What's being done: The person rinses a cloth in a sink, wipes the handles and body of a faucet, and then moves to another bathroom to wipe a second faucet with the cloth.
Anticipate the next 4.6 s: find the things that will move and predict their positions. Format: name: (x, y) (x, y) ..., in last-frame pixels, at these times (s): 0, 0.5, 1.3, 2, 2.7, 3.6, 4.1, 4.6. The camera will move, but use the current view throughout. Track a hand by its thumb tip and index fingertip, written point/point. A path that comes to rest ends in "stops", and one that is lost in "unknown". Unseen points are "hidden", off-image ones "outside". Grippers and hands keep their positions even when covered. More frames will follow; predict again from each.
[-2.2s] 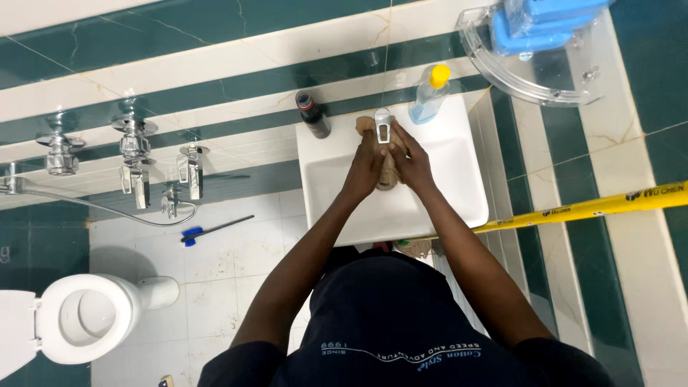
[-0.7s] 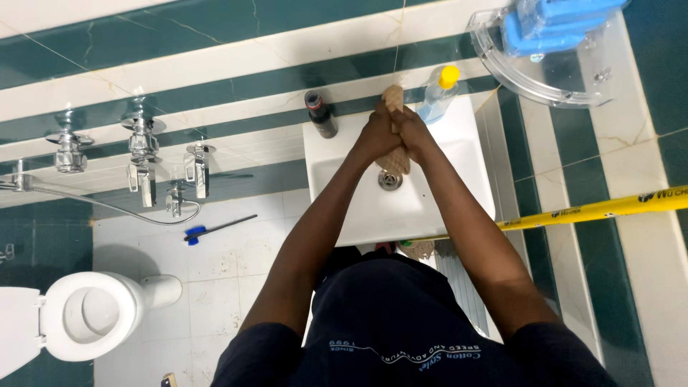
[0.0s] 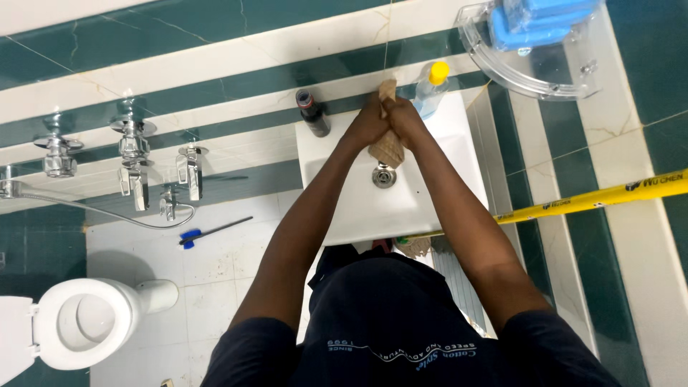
tan checked cloth: (387, 129) (386, 141) (391, 171) (387, 175) (388, 183) (382, 141) (385, 122) (379, 115)
left hand: (401, 118)/(393, 96) (381, 162)/(376, 128) (391, 169)/(369, 134) (385, 154)/(371, 147) (386, 178)/(372, 168) (392, 106)/(382, 93) (401, 160)/(395, 130) (402, 161)/(394, 121)
right hand: (385, 95)/(378, 99) (385, 150)/(391, 125) (390, 148)/(385, 149) (385, 142)/(383, 142) (384, 164)/(386, 159) (388, 102)/(382, 90) (408, 154)/(408, 132) (403, 130)/(404, 114)

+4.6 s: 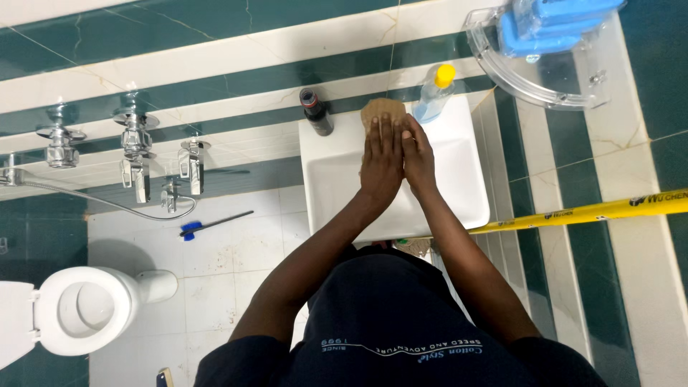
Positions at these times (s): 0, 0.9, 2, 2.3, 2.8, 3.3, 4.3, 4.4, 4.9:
tan checked cloth: (383, 115) (386, 155) (392, 187) (392, 112) (387, 106) (381, 214) (233, 337) (235, 333) (169, 306)
left hand: (404, 162)/(397, 122) (379, 165)/(373, 133) (389, 179)/(380, 152) (392, 126)/(378, 91) (385, 115)/(381, 93) (368, 209)/(361, 187) (215, 362)/(190, 336) (196, 364)/(173, 336) (150, 309)/(153, 294)
right hand: (406, 131)/(408, 115) (395, 155)/(401, 139) (396, 171)/(399, 157) (400, 129)/(403, 106) (393, 115)/(392, 97) (390, 201)/(390, 193) (225, 293)/(223, 298) (226, 287)/(219, 301) (202, 267)/(210, 250)

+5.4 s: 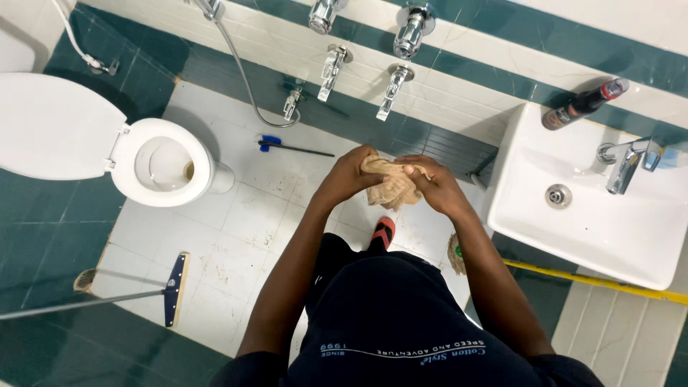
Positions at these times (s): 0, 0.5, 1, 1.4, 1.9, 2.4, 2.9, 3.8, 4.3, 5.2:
tan checked cloth: (392, 183) (385, 148) (399, 165) (372, 164) (366, 146) (378, 154) (362, 145) (366, 151) (414, 151) (402, 155)
left hand: (386, 178)/(375, 167) (377, 154)/(367, 116) (386, 175)/(382, 152) (354, 133)/(358, 125) (364, 118)/(359, 115) (372, 147)/(375, 129) (384, 132)/(382, 127) (371, 141)/(373, 128) (369, 152)/(374, 122) (369, 119)/(378, 116)
right hand: (407, 167)/(398, 164) (394, 130)/(389, 127) (416, 117)/(401, 119) (404, 166)/(409, 151) (377, 165)/(396, 138) (386, 142)/(391, 134) (379, 150)/(394, 118) (401, 144)/(394, 131) (425, 142)/(415, 134) (431, 159)/(433, 160)

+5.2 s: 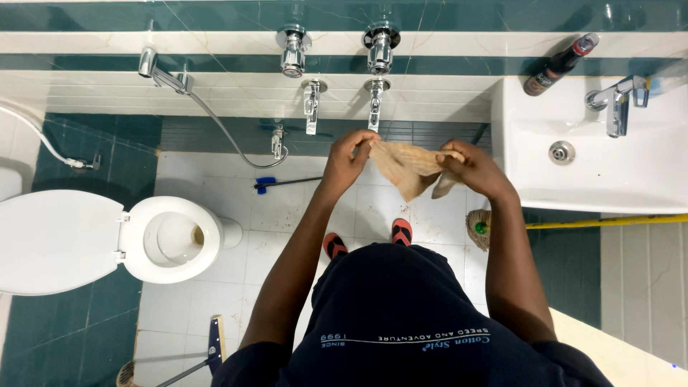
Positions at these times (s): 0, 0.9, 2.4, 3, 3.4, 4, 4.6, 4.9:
tan checked cloth: (412, 166) (403, 149) (389, 156) (400, 165) (385, 152) (389, 212) (372, 191) (364, 168)
left hand: (371, 142)/(378, 137) (319, 149)/(325, 140) (382, 158)/(392, 141) (373, 166)/(363, 158) (360, 144)/(359, 141) (366, 193)/(370, 187) (353, 191)/(350, 156) (340, 177)/(335, 163)
right hand: (440, 160)/(442, 160) (483, 125)/(479, 121) (400, 154)/(396, 140) (431, 145)/(426, 140) (432, 144)/(429, 142) (414, 182)/(404, 187) (396, 181)/(401, 153) (395, 167)/(396, 160)

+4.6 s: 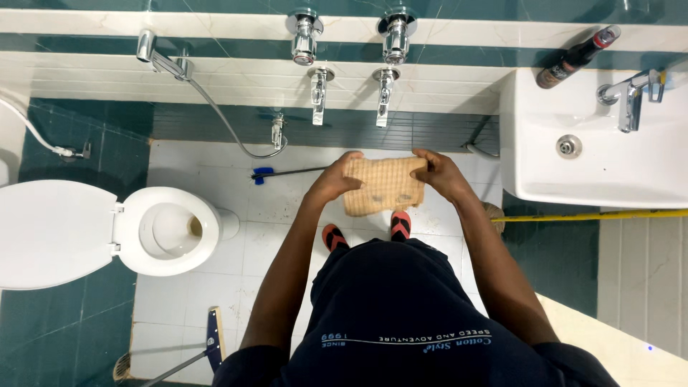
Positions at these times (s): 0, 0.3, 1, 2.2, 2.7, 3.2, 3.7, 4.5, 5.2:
tan checked cloth: (384, 185) (376, 162) (389, 95) (398, 64) (396, 61) (396, 54) (395, 45) (395, 35) (396, 54)
left hand: (365, 185)/(361, 150) (351, 171)/(346, 157) (357, 60)/(355, 57) (403, 64)/(379, 29) (403, 66)/(378, 36) (402, 58)/(379, 26) (396, 71)/(389, 27) (395, 61)/(389, 16) (402, 75)/(385, 35)
right hand: (409, 175)/(412, 147) (407, 161)/(408, 154) (438, 76)/(446, 61) (396, 25)/(390, 55) (401, 28)/(385, 46) (404, 27)/(385, 38) (406, 51)/(411, 35) (394, 47)/(408, 27) (407, 66)/(427, 48)

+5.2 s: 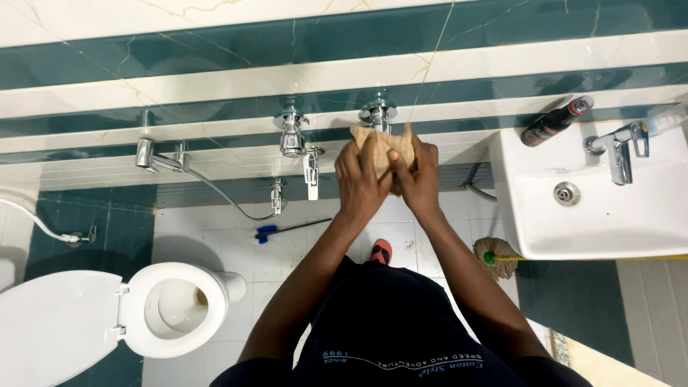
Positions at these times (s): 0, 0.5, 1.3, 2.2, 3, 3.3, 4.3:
tan checked cloth: (383, 148) (379, 134) (384, 143) (381, 165) (379, 171) (378, 171) (376, 187)
left hand: (391, 167)/(369, 138) (379, 153)/(366, 123) (380, 165)/(367, 134) (379, 182)/(366, 152) (387, 199)/(378, 159) (388, 175)/(376, 149) (382, 212)/(370, 185)
right hand: (394, 157)/(412, 136) (379, 130)/(381, 134) (384, 146)/(384, 143) (376, 159)/(380, 173) (385, 167)/(370, 180) (386, 152)/(375, 154) (383, 183)/(376, 198)

